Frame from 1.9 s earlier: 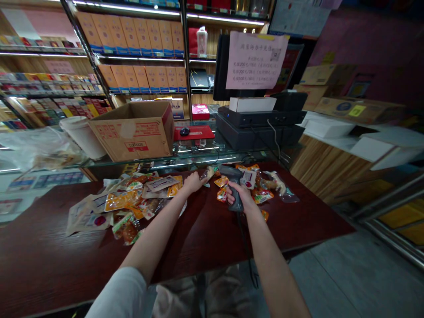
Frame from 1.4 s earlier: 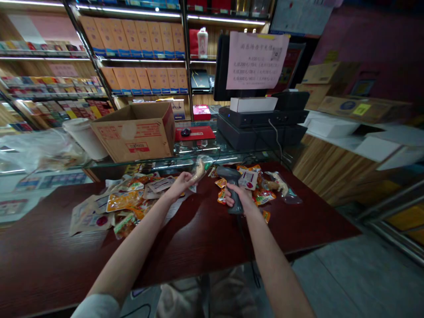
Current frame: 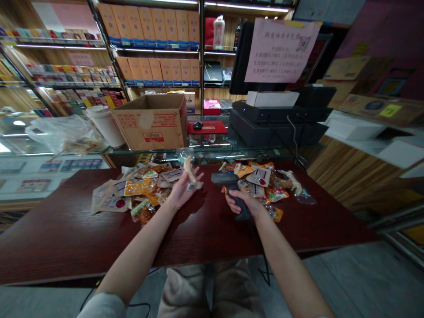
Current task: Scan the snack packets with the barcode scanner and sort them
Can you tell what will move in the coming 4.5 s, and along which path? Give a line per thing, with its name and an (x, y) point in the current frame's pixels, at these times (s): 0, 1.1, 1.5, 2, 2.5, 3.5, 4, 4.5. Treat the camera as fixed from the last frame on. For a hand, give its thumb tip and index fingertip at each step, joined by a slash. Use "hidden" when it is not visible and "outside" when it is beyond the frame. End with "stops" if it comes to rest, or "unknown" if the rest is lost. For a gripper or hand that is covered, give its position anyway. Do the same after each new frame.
gray barcode scanner: (232, 187) (249, 176) (279, 175) (277, 176) (251, 173) (226, 182) stops
clear packet with pale chicken foot: (189, 170) (178, 170) (180, 175) (180, 175) (180, 175) hidden hidden hidden
small white-edged packet of brown meat: hidden (227, 166) (227, 166) (230, 162) (209, 167) (191, 170) (196, 174) (196, 172)
left hand: (189, 170)/(196, 165) (175, 172)/(171, 171) (208, 168)/(206, 165) (230, 165)/(229, 164) (209, 168)/(211, 164) (188, 166)/(196, 165) (199, 172)/(201, 168) (199, 173)/(199, 166)
right hand: (229, 192)/(223, 193) (243, 178)/(241, 179) (274, 173)/(272, 177) (273, 175)/(268, 177) (246, 176)/(244, 178) (222, 186)/(217, 187) stops

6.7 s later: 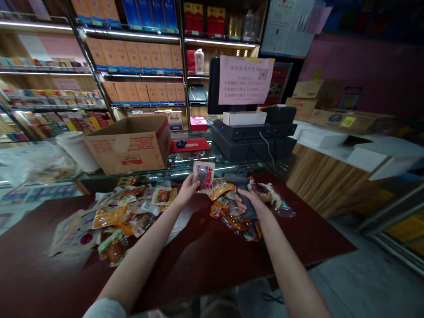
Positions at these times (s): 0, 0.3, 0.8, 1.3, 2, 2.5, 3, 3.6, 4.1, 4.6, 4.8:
gray barcode scanner: hidden (219, 198) (217, 204) (212, 209) (246, 188) (251, 192) (248, 193) (223, 197) (226, 196) (248, 195) (249, 195)
paper snack pouch with red seal: (203, 176) (179, 193) (168, 199) (169, 201) (166, 196) (156, 222) stops
flat orange snack packet: (221, 190) (221, 190) (221, 190) (221, 190) (221, 190) (225, 187) (216, 195) (192, 191) (190, 197) (169, 196) (179, 198)
left hand: (202, 181)/(200, 175) (184, 192)/(185, 188) (165, 187)/(190, 190) (165, 187)/(190, 189) (179, 195)/(168, 185) (222, 195)/(216, 191) (212, 204)/(204, 195) (194, 198)/(190, 193) (193, 201)/(189, 196) (182, 195)/(184, 192) (207, 188)/(203, 183)

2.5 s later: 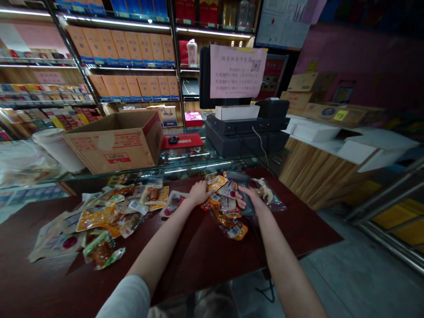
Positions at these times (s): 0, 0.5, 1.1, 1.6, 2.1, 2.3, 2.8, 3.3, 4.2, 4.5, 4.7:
gray barcode scanner: (242, 188) (240, 189) (215, 194) (217, 193) (240, 191) (240, 191) (239, 193) (222, 197) (223, 200) (234, 196) (249, 192)
flat orange snack packet: (216, 184) (207, 192) (181, 189) (179, 195) (156, 195) (165, 197) stops
small clear packet of brown snack: hidden hidden (198, 184) (198, 184) (198, 184) (203, 180) (196, 180) (187, 189) (178, 194) (176, 192) (171, 192)
left hand: (215, 191)/(209, 187) (205, 201)/(197, 192) (187, 195)/(182, 190) (185, 198)/(181, 194) (174, 193)/(176, 189) (200, 185)/(196, 180) (200, 189)/(192, 187) (190, 197)/(191, 189) (180, 201)/(178, 189) (182, 202)/(182, 194) (176, 198)/(176, 194)
right hand: (238, 187)/(239, 190) (234, 191)/(233, 192) (210, 195)/(209, 196) (212, 196)/(211, 196) (233, 191)/(233, 193) (234, 191)/(234, 193) (234, 195)/(235, 198) (217, 199)/(217, 202) (216, 201)/(220, 205) (226, 197)/(228, 200) (241, 193)/(242, 195)

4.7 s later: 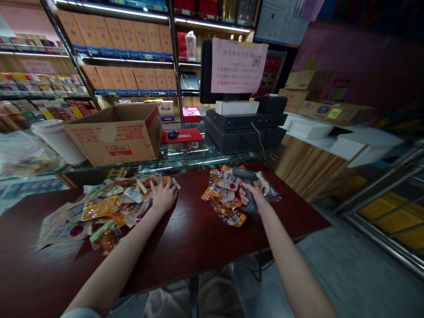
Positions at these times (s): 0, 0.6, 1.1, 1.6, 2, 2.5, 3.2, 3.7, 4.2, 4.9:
gray barcode scanner: (248, 183) (256, 183) (235, 186) (214, 192) (236, 179) (247, 179) (242, 182) (229, 189) (234, 188) (240, 183)
paper snack pouch with red seal: (229, 181) (240, 178) (198, 175) (173, 186) (165, 189) (159, 195) stops
long orange-ended meat packet: hidden hidden hidden (216, 180) (216, 180) (216, 180) (207, 166) (177, 177) (180, 180) (171, 181)
left hand: (177, 190)/(177, 187) (229, 183)/(221, 180) (195, 168)/(194, 168) (180, 176)/(181, 174) (192, 185)/(191, 179) (204, 179)/(201, 179) (206, 177)/(200, 179) (192, 181)/(188, 175) (181, 188)/(172, 173) (189, 187)/(182, 187)
right hand: (241, 184)/(241, 186) (251, 183)/(249, 184) (230, 190)/(231, 192) (207, 196)/(210, 198) (230, 178)/(230, 181) (241, 179)/(242, 182) (236, 182)/(239, 189) (226, 193)/(229, 198) (230, 190)/(232, 194) (236, 184)/(240, 190)

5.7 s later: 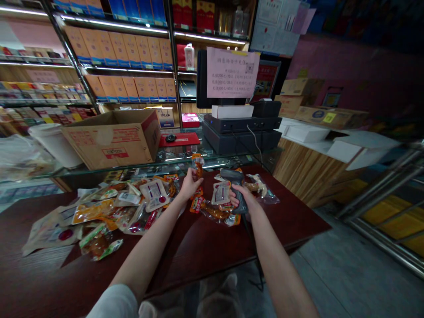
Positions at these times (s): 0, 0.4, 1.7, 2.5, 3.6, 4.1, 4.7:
long orange-ended meat packet: (197, 170) (200, 177) (162, 182) (161, 190) stops
long orange-ended meat packet: (215, 211) (215, 211) (215, 211) (209, 204) (187, 182) (168, 183) (170, 187)
paper snack pouch with red seal: (221, 193) (221, 193) (221, 193) (221, 193) (221, 193) (221, 193) (204, 181)
left hand: (202, 179)/(198, 173) (198, 188)/(200, 178) (174, 193)/(175, 190) (196, 209)/(196, 199) (184, 193)/(178, 193) (173, 196)/(175, 192) (203, 188)/(197, 178)
right hand: (231, 184)/(232, 188) (230, 187)/(229, 189) (231, 185)/(234, 190) (235, 183)/(235, 186) (224, 188)/(222, 188) (225, 188)/(223, 187) (230, 184)/(229, 185)

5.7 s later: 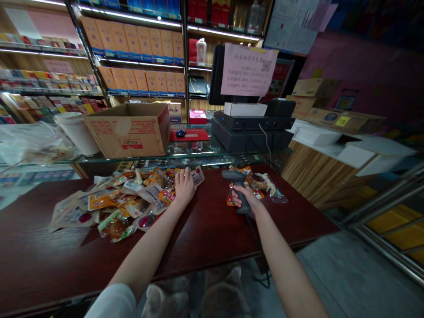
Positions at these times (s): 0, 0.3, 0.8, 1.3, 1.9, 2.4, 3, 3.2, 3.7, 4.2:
gray barcode scanner: (238, 185) (252, 180) (280, 178) (269, 183) (247, 180) (242, 182) (244, 183) (252, 182) (260, 180) (258, 182)
paper snack pouch with red seal: (195, 176) (182, 174) (196, 180) stops
long orange-ended meat packet: (232, 194) (232, 194) (232, 194) (230, 191) (211, 174) (213, 176) (179, 178) (173, 180) stops
left hand: (195, 185)/(193, 172) (185, 182)/(183, 173) (228, 184)/(223, 173) (233, 194)/(231, 184) (212, 185)/(208, 171) (210, 187)/(209, 173) (203, 187)/(201, 181) (196, 184)/(193, 180) (222, 174)/(220, 167) (219, 172)/(221, 171)
right hand: (233, 187)/(231, 186) (247, 178)/(246, 180) (274, 177)/(272, 178) (265, 183)/(259, 184) (242, 181)/(240, 179) (237, 183)/(235, 181) (240, 184)/(238, 181) (247, 182)/(246, 180) (256, 180)/(253, 179) (253, 181)/(251, 179)

